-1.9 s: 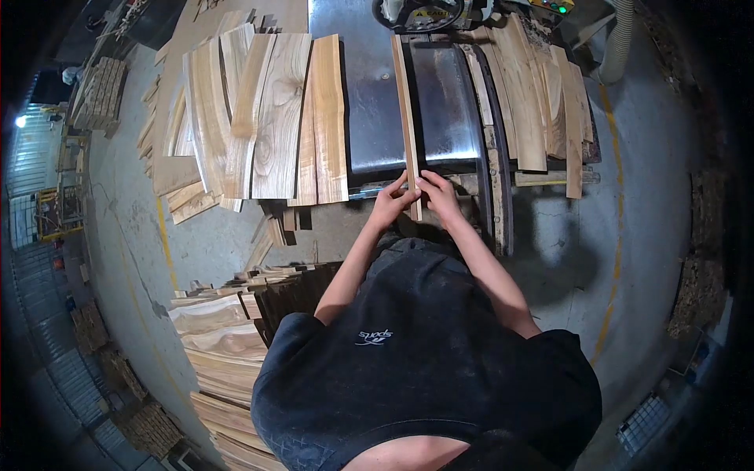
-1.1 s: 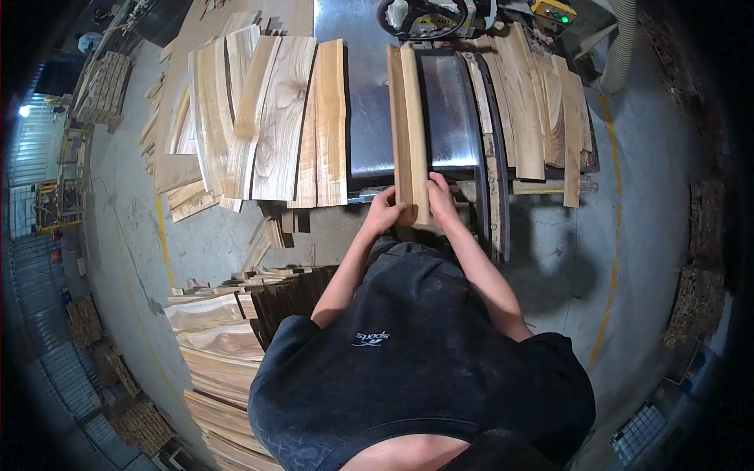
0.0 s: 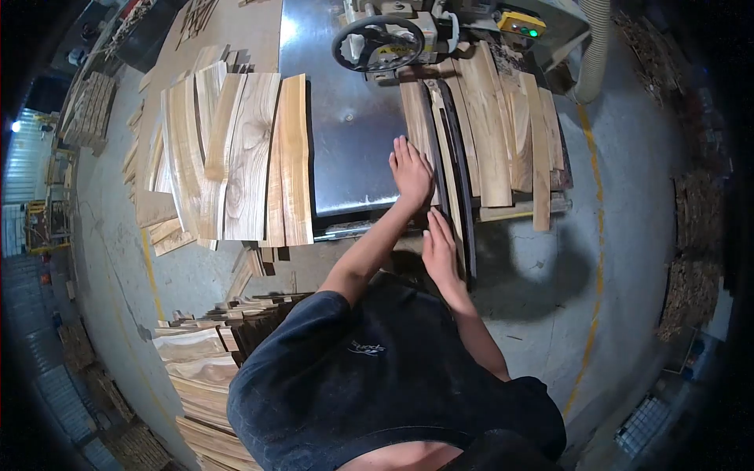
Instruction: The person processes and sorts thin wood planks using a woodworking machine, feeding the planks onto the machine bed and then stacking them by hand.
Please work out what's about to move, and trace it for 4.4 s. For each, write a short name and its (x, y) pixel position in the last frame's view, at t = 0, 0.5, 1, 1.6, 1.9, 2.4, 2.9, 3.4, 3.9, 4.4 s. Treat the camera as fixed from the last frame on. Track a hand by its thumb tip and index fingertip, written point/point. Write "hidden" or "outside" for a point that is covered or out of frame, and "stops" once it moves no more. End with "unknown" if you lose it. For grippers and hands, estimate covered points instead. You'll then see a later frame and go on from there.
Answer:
narrow brown wood strip: (418, 159) (418, 140) (420, 153) (422, 172) (421, 175) (398, 180) (392, 160) (389, 208) (388, 215) (385, 196)
narrow pale wood strip: (451, 171) (451, 171) (451, 171) (451, 171) (451, 171) (442, 164) (408, 162) (391, 207) (398, 220) (396, 200)
left hand: (423, 156)/(407, 141) (417, 130)/(402, 117) (427, 145)/(406, 128) (425, 245)/(422, 226) (417, 246)/(412, 210) (393, 258)/(392, 229) (410, 217)/(418, 215) (385, 236)/(384, 228) (395, 247)/(383, 220) (394, 224)/(381, 204)
right hand: (429, 232)/(433, 211) (404, 194)/(427, 162) (413, 205)/(428, 174) (411, 271)/(431, 240) (430, 261)/(433, 244) (453, 245)/(458, 250) (427, 225)/(432, 218) (395, 235)/(399, 222) (392, 228)/(397, 219) (392, 206)/(393, 208)

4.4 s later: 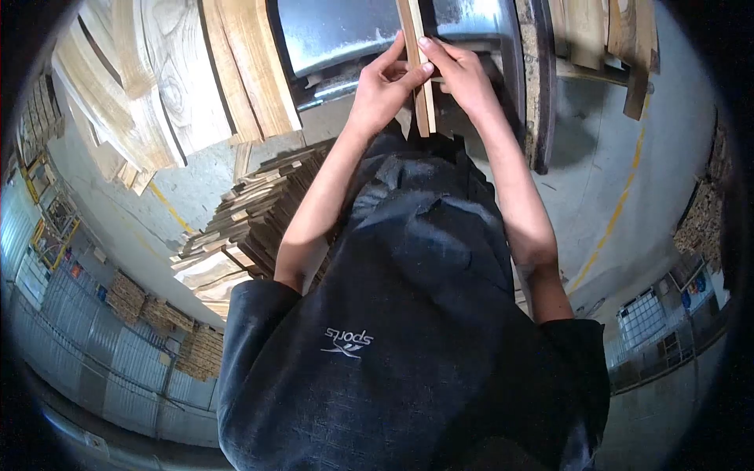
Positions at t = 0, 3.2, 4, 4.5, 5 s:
narrow brown wood strip: (410, 29) hidden hidden hidden outside
narrow pale wood strip: (419, 29) hidden hidden outside (519, 3)

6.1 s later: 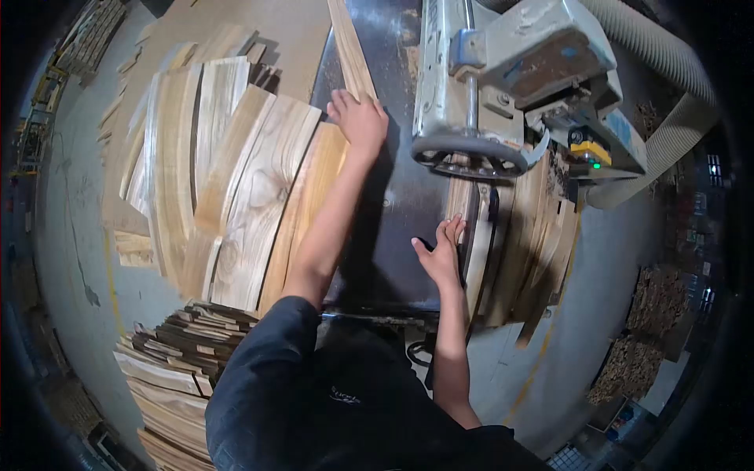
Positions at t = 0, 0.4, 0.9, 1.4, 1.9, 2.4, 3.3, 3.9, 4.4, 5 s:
narrow light-brown grained strip: (351, 57) (389, 157) (461, 322) (459, 272) (452, 219) (459, 208) hidden hidden hidden hidden
orange-toned plank with split end: (309, 212) (309, 212) (309, 212) (309, 212) (310, 220) (283, 239) (429, 272) (428, 235) (430, 208) (439, 217)
wide pale plank with swirling grain: (262, 200) (262, 200) (262, 200) (262, 200) (262, 200) (262, 200) (262, 200) (262, 200) (266, 215) (321, 249)
left hand: (376, 106)/(361, 90) (406, 216)/(398, 202) (438, 296)/(429, 275) (452, 221)/(443, 200) (334, 278)/(304, 237) (281, 286)/(268, 255) (420, 289)/(407, 261) (407, 236)/(402, 204) (273, 301)/(255, 293) (332, 345)/(309, 315)
right hand: (418, 240)/(445, 220) (436, 242)/(442, 228) (407, 361)/(421, 344) (428, 295)/(435, 282) (437, 248)/(448, 228) (418, 253)/(421, 242) (421, 336)/(411, 334) (438, 275)/(420, 283) (449, 241)/(432, 247) (361, 327)/(360, 306)

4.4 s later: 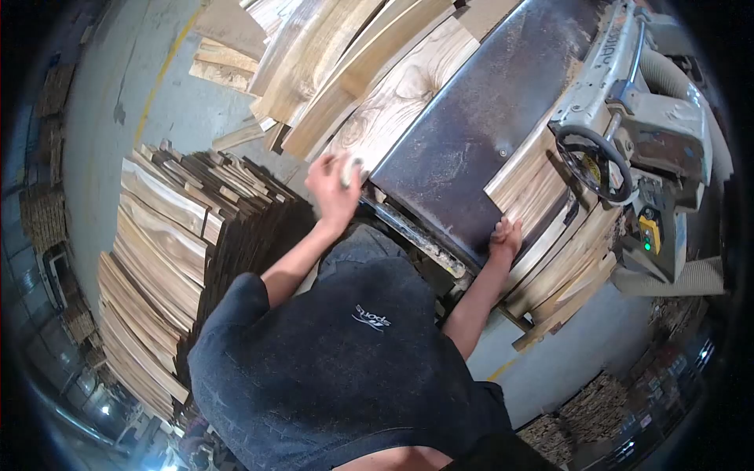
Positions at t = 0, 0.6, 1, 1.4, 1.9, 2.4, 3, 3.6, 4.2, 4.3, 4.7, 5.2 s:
orange-toned plank with split end: (533, 183) (574, 235) stops
wide pale plank with swirling grain: (401, 97) (436, 159) (454, 221) (479, 248) (512, 271) (513, 226) (533, 199) (545, 183) hidden hidden hidden hidden
tan plank with pale edge: (363, 77) (363, 77) (363, 77) (404, 97) (394, 91) stops
left hand: (364, 172)/(354, 154) (400, 244)/(391, 205) (415, 303)/(415, 267) (397, 169)/(384, 145) (434, 159)/(435, 144) (482, 254)/(495, 213) (531, 194)/(542, 164) (381, 272)/(385, 262) (357, 297)/(344, 299) (355, 294)/(344, 299) (339, 302)/(337, 311) (338, 305)/(338, 312)
right hand: (522, 221)/(506, 216) (435, 242)/(439, 224) (436, 303)/(449, 283) (466, 324)/(477, 312) (449, 330)/(469, 326) (449, 270)/(464, 262) (528, 209)/(532, 207) (521, 183)/(530, 177) (371, 228)/(375, 218) (357, 222)/(359, 213) (368, 174)/(375, 173) (379, 159)/(378, 159)

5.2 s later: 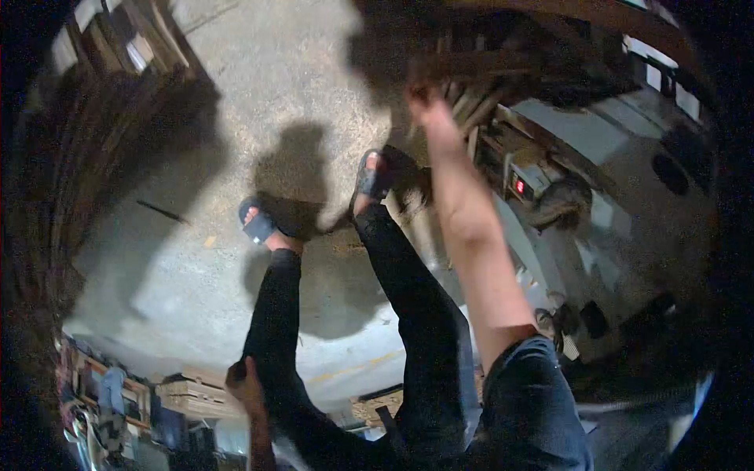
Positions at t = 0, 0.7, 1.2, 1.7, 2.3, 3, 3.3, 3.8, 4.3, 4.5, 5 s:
orange-toned plank with split end: hidden hidden (724, 217) (724, 217) (724, 217) (699, 276) (652, 338) (632, 356) (641, 341) (651, 325) (654, 276)
slim tan wood slat: hidden (314, 446) hidden (630, 410) (658, 369) (671, 357) hidden hidden hidden hidden hidden
left hand: (250, 358)/(247, 364) (250, 391)/(278, 368) outside (611, 402)/(631, 390) (675, 340)/(684, 332) (661, 380)/(687, 355) (596, 437)/(611, 415) (581, 448)/(613, 430) (602, 430)/(630, 411) (617, 413)/(643, 395) (681, 338)/(695, 318)
right hand: (427, 76)/(419, 73) (333, 440)/(341, 451) outside (546, 448)/(545, 437) (625, 369)/(621, 376) (652, 385)/(654, 369) outside/(575, 460) (540, 460)/(552, 433) (569, 438)/(573, 414) (589, 426)/(591, 404) (640, 361)/(637, 350)

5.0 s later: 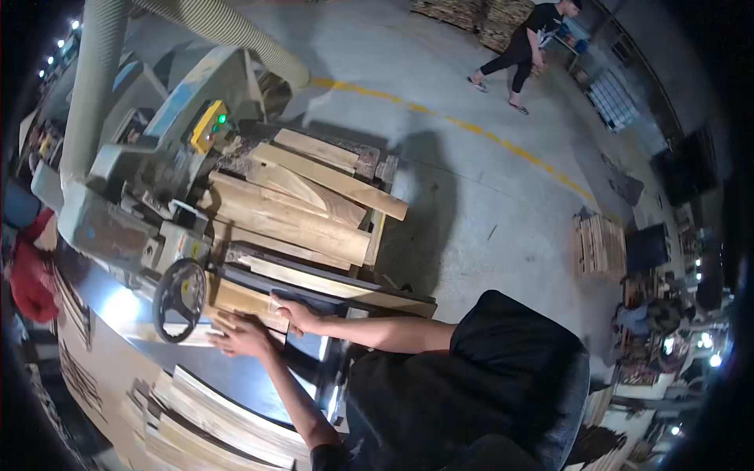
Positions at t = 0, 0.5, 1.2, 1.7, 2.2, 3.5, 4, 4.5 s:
orange-toned plank with split end: (245, 309) (224, 301) hidden hidden hidden hidden hidden hidden
tan plank with pale edge: (236, 412) (236, 412) (236, 412) (236, 412) (236, 412) (291, 344) (284, 300) (254, 292)
narrow whitish strip with brown patch: (188, 337) (176, 353) (301, 349) (296, 311) (258, 304) hidden hidden hidden
left hand: (231, 316)/(212, 319) (224, 351)/(216, 357) (353, 355)/(333, 360) (312, 302)/(294, 302) (245, 301)/(237, 295) (334, 361)/(320, 364) (301, 304)/(278, 312) (236, 298)/(223, 299)
right hand: (280, 311)/(270, 292) (247, 301)/(244, 282) (383, 364)/(382, 361) (358, 322)/(365, 336) (294, 299)/(302, 314) (378, 357)/(366, 353) (357, 322)/(354, 332) (286, 293)/(297, 308)

